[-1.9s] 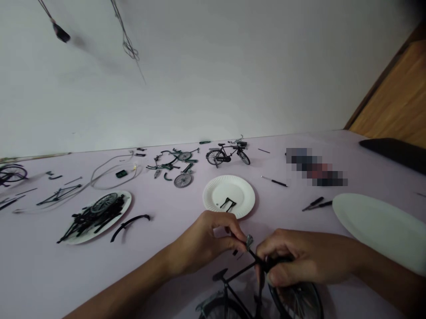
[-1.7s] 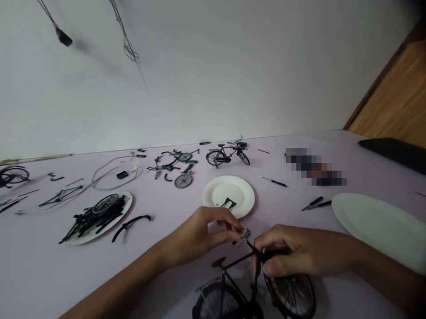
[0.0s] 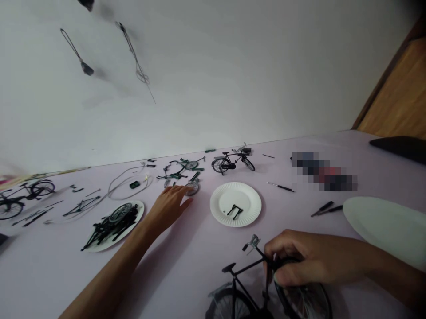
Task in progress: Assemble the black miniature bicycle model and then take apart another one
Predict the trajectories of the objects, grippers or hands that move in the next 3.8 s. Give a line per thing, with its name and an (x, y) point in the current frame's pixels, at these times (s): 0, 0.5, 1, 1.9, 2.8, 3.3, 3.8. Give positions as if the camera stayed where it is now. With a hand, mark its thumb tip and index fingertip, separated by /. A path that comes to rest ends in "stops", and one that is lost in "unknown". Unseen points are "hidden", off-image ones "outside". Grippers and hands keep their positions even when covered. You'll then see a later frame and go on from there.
black miniature bicycle with silver rear rack: (263, 288) (262, 286) (263, 282) (265, 287) (265, 285) (267, 282) (263, 270)
left hand: (193, 197)/(194, 191) (194, 195)/(194, 186) (201, 189)/(204, 184) (142, 192)/(142, 192) (150, 209)/(148, 202) (134, 199)/(139, 198) (173, 183)/(178, 180)
right hand: (276, 283)/(268, 283) (276, 284)/(263, 276) (276, 283)/(264, 278) (281, 287)/(266, 279) (274, 267)/(266, 260) (275, 262)/(265, 256) (270, 252)/(262, 248)

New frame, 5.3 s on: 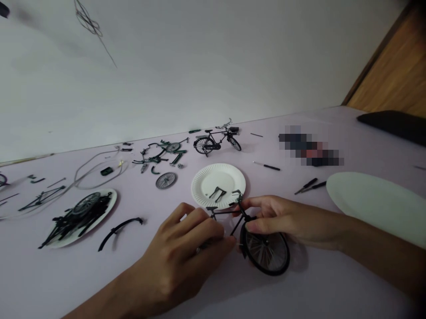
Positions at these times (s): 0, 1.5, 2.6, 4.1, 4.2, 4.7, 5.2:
black miniature bicycle with silver rear rack: (234, 232) (237, 245) (227, 242) (220, 242) (220, 241) (217, 237) (223, 240)
thin silver fender stay: hidden hidden hidden (236, 257) (235, 257) (232, 248) (229, 248)
left hand: (219, 243)/(233, 243) (237, 276)/(252, 269) (227, 259)/(247, 265) (206, 192)/(209, 196) (201, 191)/(206, 193) (210, 224)/(217, 222) (216, 241)/(230, 238)
right hand: (248, 226)/(229, 210) (241, 233)/(235, 231) (251, 258)/(227, 224) (250, 257)/(228, 223) (249, 255)/(228, 222) (244, 242)/(228, 216) (241, 241)/(226, 217)

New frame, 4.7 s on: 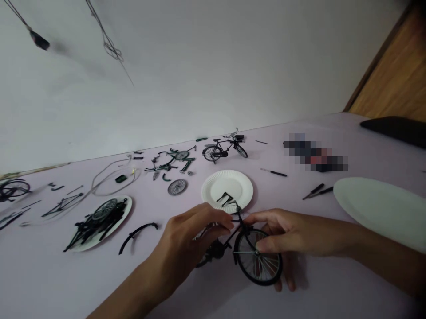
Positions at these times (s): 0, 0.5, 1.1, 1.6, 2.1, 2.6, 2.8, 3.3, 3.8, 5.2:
black miniature bicycle with silver rear rack: (230, 242) (237, 244) (240, 240) (233, 238) (232, 240) (233, 240) (232, 241) (231, 240) (234, 242) (231, 250)
left hand: (225, 228)/(232, 225) (232, 244)/(245, 240) (231, 238)/(250, 243) (255, 249)/(253, 250) (253, 247)/(254, 248) (249, 244)/(253, 250) (250, 249)/(252, 251) (247, 246)/(254, 248) (252, 254)/(265, 261) (251, 261)/(273, 268)
right hand: (257, 246)/(239, 222) (254, 244)/(238, 223) (253, 242)/(237, 222) (247, 235)/(233, 219) (249, 236)/(234, 219) (250, 238)/(233, 218) (249, 237)/(234, 219) (249, 236)/(232, 216) (250, 239)/(235, 222) (250, 246)/(235, 226)

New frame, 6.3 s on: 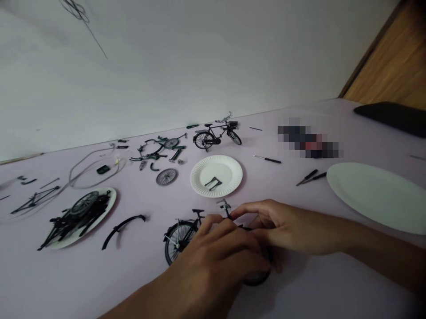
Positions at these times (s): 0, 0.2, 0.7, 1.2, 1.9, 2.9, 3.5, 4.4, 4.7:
black miniature bicycle with silver rear rack: (220, 239) (222, 239) (224, 235) (222, 236) (221, 236) (219, 237) (222, 234) (239, 240) (247, 218)
left hand: (252, 261)/(271, 268) (248, 254)/(267, 268) (248, 252)/(264, 262) (246, 252)/(261, 261) (251, 258)/(256, 259) (249, 250)/(257, 253) (249, 249)/(258, 259) (256, 248)/(261, 250) (216, 177)/(212, 171)
right hand: (243, 234)/(227, 217) (244, 236)/(226, 216) (243, 237)/(226, 214) (242, 235)/(231, 214) (243, 235)/(234, 213) (242, 232)/(233, 213) (241, 224)/(234, 213) (247, 230)/(239, 220) (260, 210)/(250, 205)

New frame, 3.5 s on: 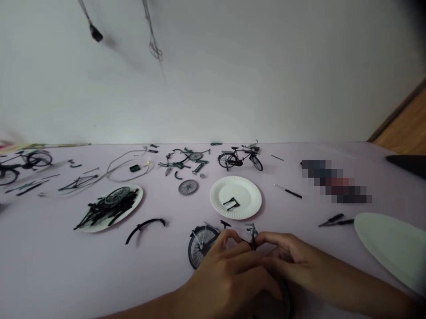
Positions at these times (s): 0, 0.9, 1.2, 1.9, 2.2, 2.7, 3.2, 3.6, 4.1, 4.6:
black miniature bicycle with silver rear rack: (238, 259) (259, 270) (267, 248) (271, 214) (271, 210) (273, 215) (268, 228) (265, 229) (266, 230) (267, 233)
black U-shaped kickstand: (232, 204) (232, 204) (229, 200) (223, 192) (215, 200) (222, 206) (230, 209) (229, 210) (231, 213) (232, 216)
left hand: (268, 283)/(277, 297) (280, 282)/(285, 286) (237, 199)/(233, 192) (223, 196)/(228, 199) (217, 197)/(214, 197) (222, 205)/(222, 204) (229, 214)/(228, 212) (227, 213)/(233, 215) (228, 219)/(232, 219) (231, 223)/(233, 222)
right hand: (260, 254)/(250, 240) (267, 262)/(256, 249) (282, 243)/(269, 235) (279, 218)/(266, 210) (272, 210)/(268, 201) (272, 202)/(274, 202) (263, 217)/(267, 216) (263, 220)/(266, 220) (263, 220)/(264, 218) (262, 223)/(263, 219)

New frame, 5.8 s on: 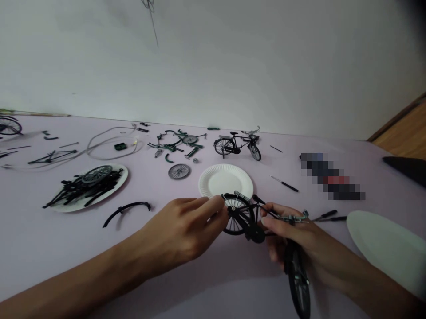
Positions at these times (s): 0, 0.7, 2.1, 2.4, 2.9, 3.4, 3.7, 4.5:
black miniature bicycle with silver rear rack: (262, 227) (267, 232) (265, 235) (265, 230) (283, 253) (288, 256) (291, 262) (282, 266)
small black-handled screwdriver: (286, 184) (286, 184) (286, 184) (286, 184) (291, 185) (302, 196) (309, 202) (288, 232)
left hand: (217, 220)/(228, 218) (236, 217)/(229, 222) (220, 227)/(234, 219) (218, 224)/(234, 218) (237, 246)/(250, 245) (237, 251)/(259, 244) (226, 279)/(277, 256) (258, 302)/(271, 275)
right hand: (260, 216)/(257, 213) (276, 218)/(282, 223) (276, 245)/(274, 230) (295, 244)/(289, 201) (290, 189)/(284, 183) (297, 195)/(291, 195) (299, 206)/(302, 204) (284, 238)/(275, 229)

